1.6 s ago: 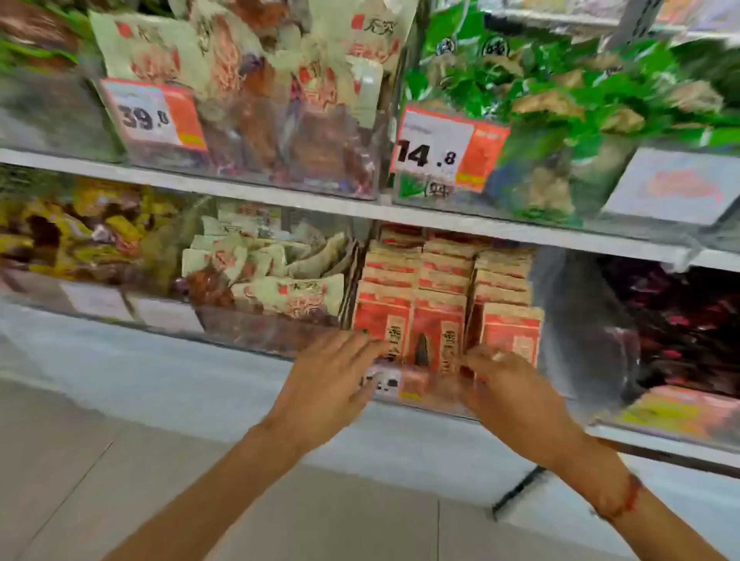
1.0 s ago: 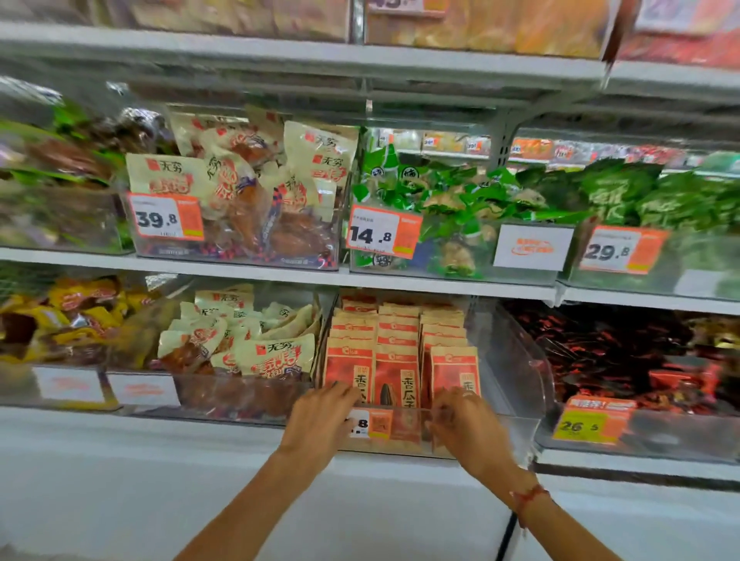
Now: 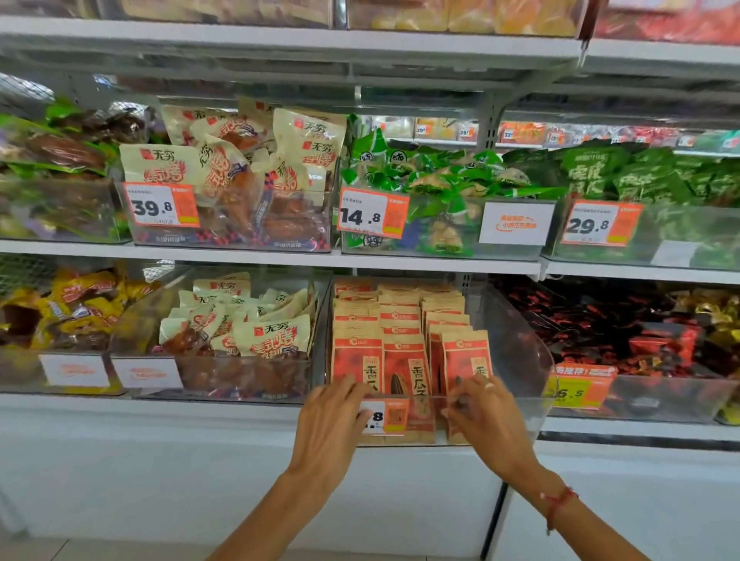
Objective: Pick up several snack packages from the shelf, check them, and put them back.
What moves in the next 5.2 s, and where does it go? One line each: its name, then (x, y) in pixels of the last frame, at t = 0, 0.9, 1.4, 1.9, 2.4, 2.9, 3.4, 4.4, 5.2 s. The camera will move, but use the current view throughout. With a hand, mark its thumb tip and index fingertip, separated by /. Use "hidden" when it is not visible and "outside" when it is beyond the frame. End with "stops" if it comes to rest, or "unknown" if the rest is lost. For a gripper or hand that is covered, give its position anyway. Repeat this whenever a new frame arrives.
red sunflower seed packet: (357, 376) (357, 375) (370, 336) (346, 418) (343, 441) (329, 415) (326, 442) (335, 443) (317, 409)
left hand: (372, 432)/(375, 407) (339, 382)/(331, 354) (325, 384)/(322, 362) (313, 393)/(330, 398) (317, 432)/(324, 428) (300, 413)/(311, 414) (338, 438)/(313, 407) (341, 441)/(341, 414) (322, 417)/(319, 398)
right hand: (445, 414)/(451, 407) (370, 359)/(378, 339) (389, 321)/(389, 315) (374, 387)/(369, 384) (372, 399)/(369, 399) (348, 442)/(344, 413) (319, 495)/(336, 446) (344, 433)/(337, 410) (339, 432)/(336, 407)

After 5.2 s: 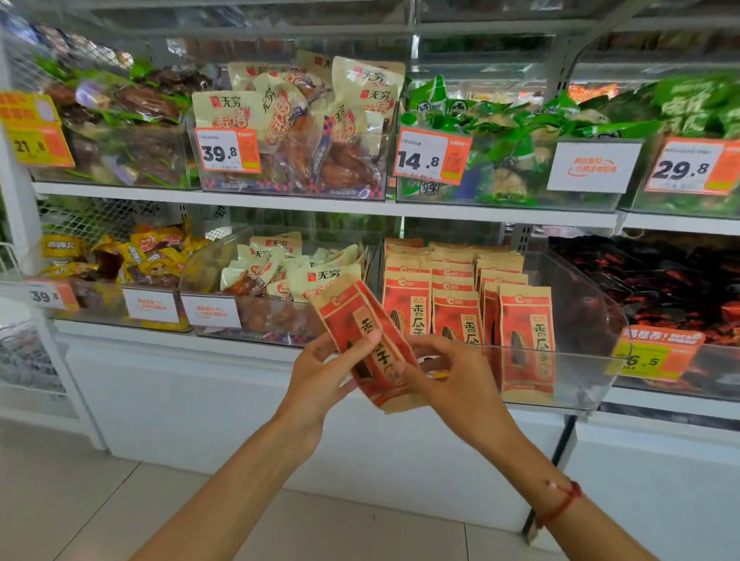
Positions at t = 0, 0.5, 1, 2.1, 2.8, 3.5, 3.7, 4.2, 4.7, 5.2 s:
red sunflower seed packet: (370, 344) (380, 347) (384, 343) (380, 341) (387, 343) (389, 323) (401, 316) (429, 266) (409, 313) (404, 318)
left hand: (379, 338)/(373, 330) (366, 339)/(366, 333) (379, 329)/(394, 333) (379, 331)/(379, 327) (376, 346)/(361, 319) (382, 330)/(393, 316) (387, 332)/(397, 309) (406, 270)/(417, 242) (401, 344)/(377, 302) (398, 333)/(379, 298)
right hand: (393, 360)/(392, 336) (388, 373)/(402, 316) (376, 385)/(386, 334) (390, 362)/(385, 336) (415, 351)/(404, 336) (389, 364)/(395, 330) (413, 332)/(430, 286) (429, 272)/(452, 222) (422, 306)/(421, 287) (417, 331)/(394, 325)

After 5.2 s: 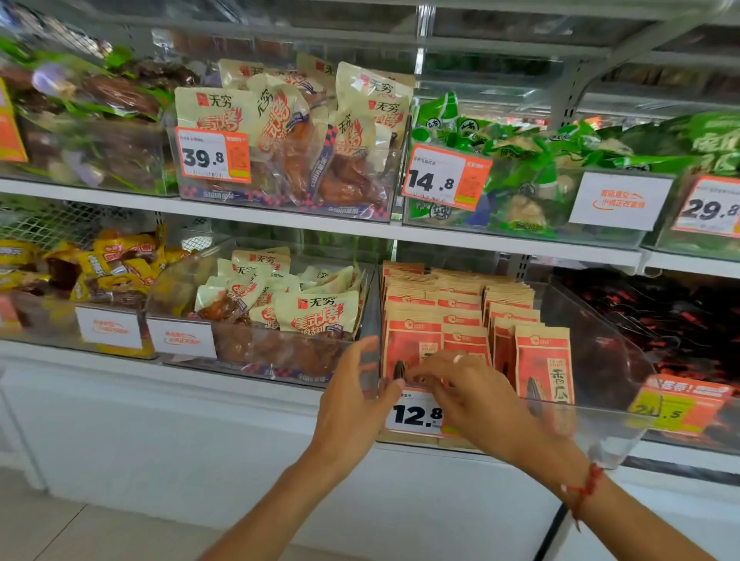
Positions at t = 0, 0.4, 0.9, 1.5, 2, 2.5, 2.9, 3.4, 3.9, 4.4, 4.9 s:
red sunflower seed packet: (413, 361) (424, 370) (427, 387) stops
red sunflower seed packet: hidden hidden (412, 326) (471, 289) (444, 415) (425, 428) (454, 421) (428, 390) (427, 379) (414, 421) (433, 439)
left hand: (404, 378)/(383, 335) (406, 375)/(388, 321) (402, 346)/(411, 339) (415, 338)/(392, 312) (439, 390)/(419, 343) (403, 391)/(402, 374) (422, 417)/(421, 397) (397, 392)/(396, 370) (389, 379)/(393, 352) (427, 400)/(416, 373) (444, 438)/(416, 369)
right hand: (427, 376)/(400, 368) (440, 342)/(434, 315) (418, 321)/(415, 295) (491, 269)/(495, 252) (474, 355)/(484, 336) (458, 374)/(455, 364) (479, 369)/(479, 362) (459, 389)/(449, 372) (439, 419)/(455, 373) (448, 425)/(422, 400) (451, 390)/(440, 366)

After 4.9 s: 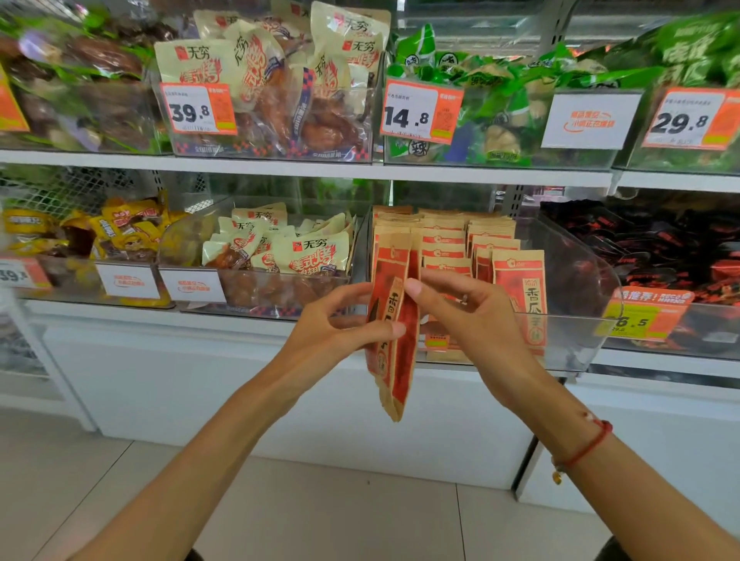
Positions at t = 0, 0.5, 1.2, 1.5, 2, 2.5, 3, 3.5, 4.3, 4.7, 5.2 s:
red sunflower seed packet: (395, 324) (400, 330) (376, 284) (393, 276) (379, 279) (379, 295) (392, 342) (368, 299) (386, 289) (391, 271) (373, 264)
left hand: (408, 327)/(390, 283) (400, 315)/(404, 292) (389, 275)/(355, 261) (383, 293)/(382, 275) (387, 292)/(380, 283) (377, 273)/(382, 270) (404, 340)/(397, 302) (367, 278)/(371, 277) (361, 298)/(355, 271) (359, 251)/(358, 258) (361, 272)/(361, 249)
right hand: (410, 286)/(402, 268) (413, 284)/(397, 275) (392, 304)/(398, 271) (428, 277)/(423, 264) (376, 339)/(403, 255) (389, 342)/(381, 300) (414, 295)/(400, 287) (384, 324)/(375, 292) (411, 310)/(407, 283) (396, 305)/(408, 260) (395, 304)/(397, 263)

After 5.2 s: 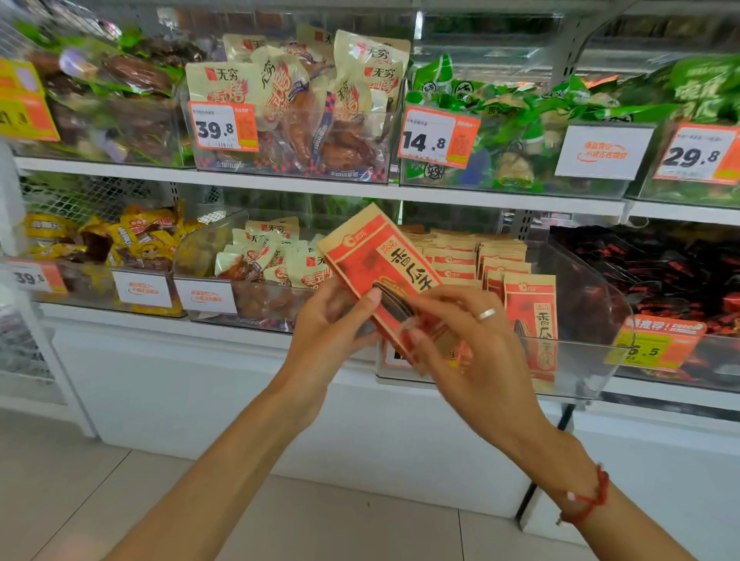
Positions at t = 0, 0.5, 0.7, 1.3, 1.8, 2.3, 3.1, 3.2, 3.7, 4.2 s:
red sunflower seed packet: (391, 283) (461, 275) (505, 225) (418, 281) (411, 288) (413, 302) stops
red sunflower seed packet: (412, 270) (412, 270) (412, 270) hidden hidden (403, 260) (488, 229) (527, 238) (411, 358) (400, 337)
left hand: (380, 292)/(379, 268) (403, 284)/(399, 250) (352, 276)/(358, 261) (384, 270)/(376, 240) (397, 277)/(401, 289) (399, 324)/(384, 274) (392, 315)/(383, 276) (382, 307)/(384, 274) (403, 324)/(410, 316) (388, 314)/(396, 302)
right hand: (413, 324)/(415, 284) (480, 280)/(473, 255) (513, 229)/(519, 207) (429, 271)/(419, 267) (425, 291)/(421, 305) (412, 281)/(407, 265) (528, 211)/(523, 213) (573, 220)/(569, 213) (434, 323)/(434, 308) (427, 337)/(434, 300)

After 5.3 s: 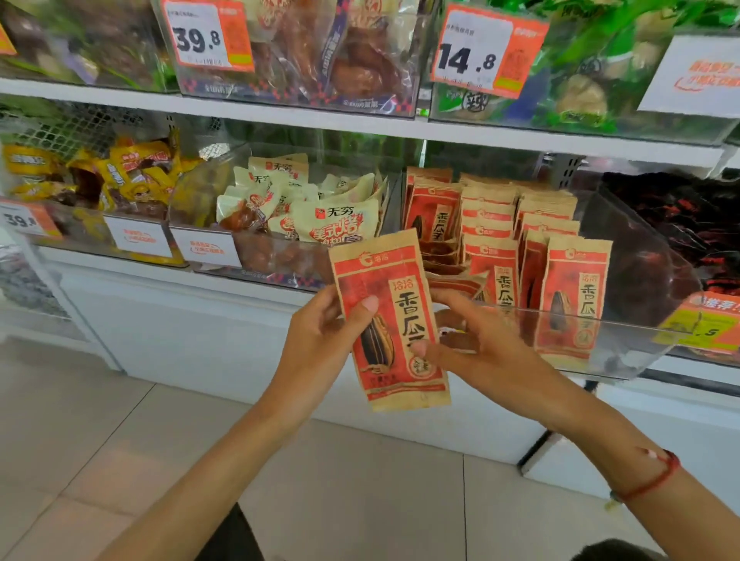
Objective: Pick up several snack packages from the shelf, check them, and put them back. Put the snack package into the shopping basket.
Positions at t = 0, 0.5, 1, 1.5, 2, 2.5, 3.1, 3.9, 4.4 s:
red sunflower seed packet: (390, 322) (366, 246) outside hidden hidden hidden hidden hidden outside
left hand: (377, 302)/(381, 289) (325, 230)/(322, 258) outside unknown
right hand: (414, 341)/(403, 294) (386, 260)/(374, 231) outside unknown

